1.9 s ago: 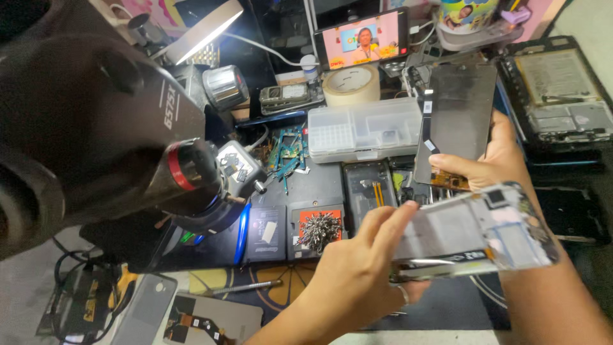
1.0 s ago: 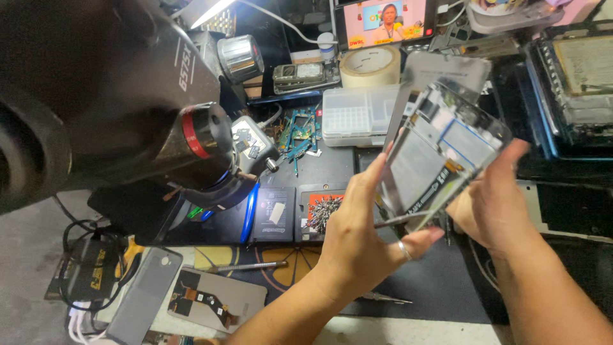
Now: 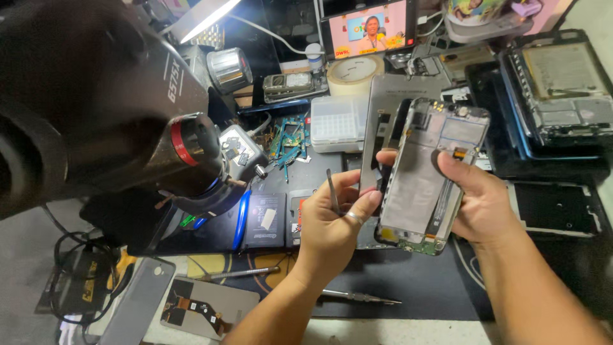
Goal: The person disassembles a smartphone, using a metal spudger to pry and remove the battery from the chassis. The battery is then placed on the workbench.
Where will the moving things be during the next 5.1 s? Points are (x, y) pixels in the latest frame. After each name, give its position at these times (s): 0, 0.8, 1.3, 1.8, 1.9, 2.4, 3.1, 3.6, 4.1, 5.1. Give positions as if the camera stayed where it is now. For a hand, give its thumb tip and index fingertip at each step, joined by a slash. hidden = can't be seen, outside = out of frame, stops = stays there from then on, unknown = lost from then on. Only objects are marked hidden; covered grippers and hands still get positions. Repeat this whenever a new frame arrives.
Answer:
phone display panel with flex cable: (385, 129) (354, 191) (216, 337) (224, 320) (227, 317) (228, 285) (230, 286) (222, 278) stops
empty silver phone chassis: (433, 175) (494, 138) (451, 157) (449, 157) (450, 157) (443, 156) (412, 169) (409, 173) (415, 163) (413, 147)
metal spudger: (333, 194) (302, 236) (202, 318) (225, 328) (224, 332) (227, 308) (207, 314) (366, 202) (377, 206) (408, 241)
black flex cable with green charging board: (439, 209) (488, 179) (456, 188) (455, 187) (455, 187) (449, 188) (412, 193) (417, 193) (423, 181) (424, 164)
left hand: (375, 196)/(366, 175) (309, 243)/(312, 216) (194, 327)/(218, 303) (208, 343)/(228, 301) (220, 344)/(224, 302) (228, 317)/(223, 277) (207, 322)/(216, 284) (348, 203)/(355, 181) (355, 206)/(370, 185) (387, 215)/(393, 195)
right hand: (446, 150)/(399, 143) (510, 121)/(467, 112) (452, 140)/(440, 126) (451, 142)/(440, 129) (451, 142)/(440, 128) (443, 142)/(430, 131) (419, 149)/(387, 141) (470, 117)/(388, 131) (476, 112)/(395, 128) (476, 125)/(392, 122)

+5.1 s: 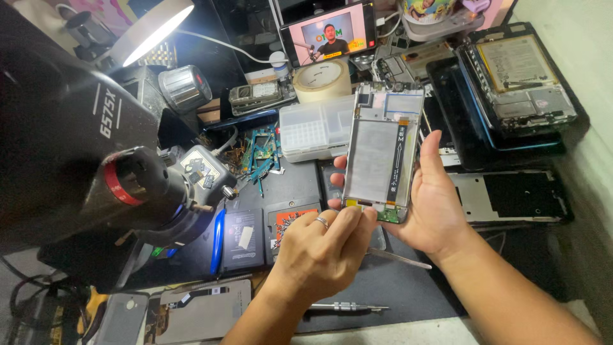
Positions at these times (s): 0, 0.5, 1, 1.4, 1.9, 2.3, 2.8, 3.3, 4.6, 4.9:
empty silver phone chassis: (383, 155) (384, 157) (395, 150) (399, 148) (401, 146) (402, 146) (404, 146) (406, 145) (392, 149) (419, 135)
metal spudger: (388, 255) (390, 258) (315, 317) (327, 275) (353, 288) (354, 287) (366, 274) (335, 270) (273, 277) (255, 258)
black flex cable with green charging board: (396, 172) (397, 174) (401, 169) (406, 165) (408, 163) (408, 164) (412, 164) (414, 162) (317, 203) (295, 169)
left hand: (364, 229)/(368, 208) (366, 224)/(366, 206) (376, 282)/(364, 224) (375, 237)/(372, 220) (379, 259)/(389, 238) (377, 257)/(387, 235) (385, 251)/(388, 247) (361, 237)/(370, 219) (298, 222)/(283, 219) (268, 205)/(258, 201)
right hand: (442, 129)/(359, 132) (436, 132)/(361, 137) (459, 131)/(371, 128) (383, 199)/(368, 135) (386, 186)/(367, 133) (385, 187)/(367, 134) (391, 184)/(373, 131) (391, 182)/(372, 132) (439, 123)/(365, 133) (479, 115)/(391, 118)

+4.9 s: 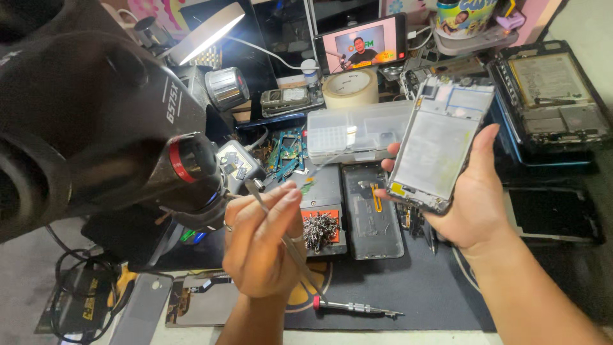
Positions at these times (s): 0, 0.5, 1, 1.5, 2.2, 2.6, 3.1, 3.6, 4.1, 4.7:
empty silver phone chassis: (440, 144) (489, 126) (488, 128) (478, 132) (440, 145) (388, 166) (381, 172) (390, 156) (377, 162) (410, 203)
metal spudger: (285, 240) (259, 251) (268, 256) (331, 199) (359, 183) (349, 250) (360, 252) (338, 253) (321, 240) (328, 240)
black flex cable with green charging board: (324, 165) (295, 152) (293, 146) (288, 130) (300, 144) stops
left hand: (299, 195)/(292, 189) (265, 199)/(255, 203) (277, 207)/(269, 208) (303, 165)/(305, 168) (327, 177)/(323, 180) (380, 218)/(359, 212) (379, 219)/(366, 213) (361, 201)/(348, 202) (322, 186)/(318, 189) (346, 197)/(340, 204)
right hand: (499, 127)/(413, 127) (561, 115)/(463, 113) (556, 117)/(458, 113) (532, 119)/(450, 114) (489, 122)/(412, 129) (426, 143)/(371, 158) (414, 151)/(374, 159) (396, 168)/(403, 145) (406, 161)/(395, 149) (406, 250)/(401, 206)

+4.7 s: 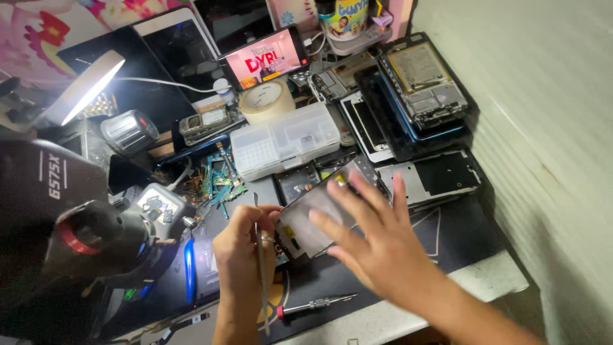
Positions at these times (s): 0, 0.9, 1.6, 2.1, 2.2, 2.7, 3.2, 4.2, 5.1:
empty silver phone chassis: (326, 211) (348, 220) (433, 186) (419, 182) (422, 180) (413, 185) stops
metal spudger: (261, 264) (274, 263) (266, 262) (269, 262) (268, 262) (269, 263) (269, 264) (297, 256) (295, 261)
opened Huawei phone with yellow-edged battery: (423, 81) (423, 81) (423, 81) (423, 81) (423, 81) (423, 81) (423, 81) (422, 75) (411, 78)
left hand: (271, 217)/(265, 225) (291, 218)/(281, 224) (280, 212)/(275, 223) (281, 215)/(275, 223) (279, 216)/(275, 224) (280, 220)/(274, 229) (282, 223)/(272, 233) (296, 219)/(288, 206) (289, 227)/(286, 207)
right hand: (336, 253)/(317, 216) (381, 252)/(365, 240) (459, 208)/(452, 204) (449, 205)/(429, 198) (448, 204)/(432, 195) (376, 224)/(365, 207) (378, 221)/(373, 207) (408, 118)/(431, 97) (445, 97)/(450, 96)

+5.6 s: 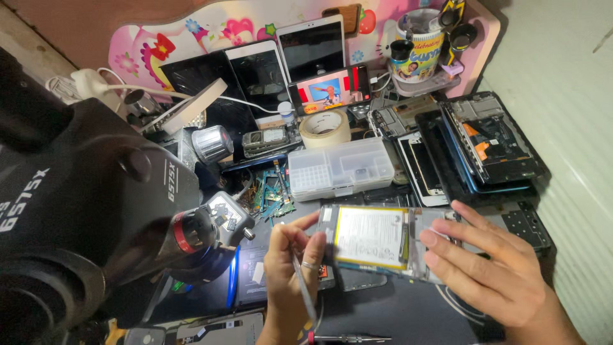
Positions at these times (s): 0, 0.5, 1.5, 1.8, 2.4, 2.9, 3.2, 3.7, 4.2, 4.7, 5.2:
metal spudger: (302, 283) (281, 278) (303, 315) (317, 298) (297, 292) (312, 290) (309, 278) (325, 298) (370, 310) (379, 316) (321, 308)
opened Huawei phone with yellow-edged battery: (388, 241) (385, 206) (391, 205) (387, 206) (378, 212) (380, 207) (384, 207) (390, 202) (403, 194) stops
left hand: (320, 236)/(307, 241) (319, 235)/(298, 236) (355, 276)/(358, 249) (354, 247)/(339, 242) (342, 240)/(341, 220) (369, 269)/(363, 258) (375, 277)/(359, 267) (364, 268)/(363, 261) (393, 284)/(390, 277) (394, 291)/(396, 281) (347, 266)/(343, 261)
right hand: (439, 266)/(433, 251) (421, 231)/(367, 191) (431, 191)/(365, 208) (427, 191)/(362, 207) (413, 197)/(355, 214) (415, 196)/(361, 207) (415, 194)/(363, 206) (425, 192)/(369, 197) (440, 193)/(379, 186) (438, 190)/(373, 190) (441, 192)/(375, 189)

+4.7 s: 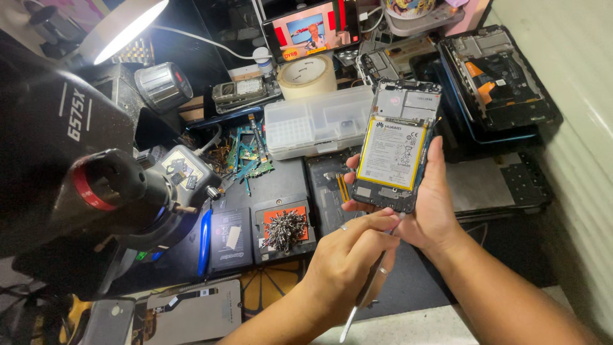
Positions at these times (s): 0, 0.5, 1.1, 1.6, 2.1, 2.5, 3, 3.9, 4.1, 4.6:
metal spudger: (370, 278) (299, 270) (342, 281) (350, 286) (365, 300) (341, 292) (369, 302) (352, 295) (354, 304) (365, 313)
opened Huawei phone with yellow-edged battery: (397, 147) (399, 148) (395, 153) (388, 159) (390, 163) (390, 161) (409, 159) (401, 165) (395, 167) (387, 172)
left hand: (388, 251)/(391, 239) (332, 221)/(328, 215) (367, 246)/(357, 243) (369, 247)/(365, 248) (378, 252)/(374, 248) (379, 241)/(367, 247) (380, 254)/(371, 255) (368, 239)/(362, 241) (375, 254)/(369, 248) (386, 263)/(380, 263)
right hand: (445, 135)/(367, 139) (448, 136)/(370, 137) (442, 145)/(369, 143) (437, 146)/(362, 148) (440, 152)/(363, 154) (440, 152)/(363, 158) (459, 162)/(374, 155) (451, 163)/(376, 155) (444, 162)/(368, 157) (439, 164)/(359, 166)

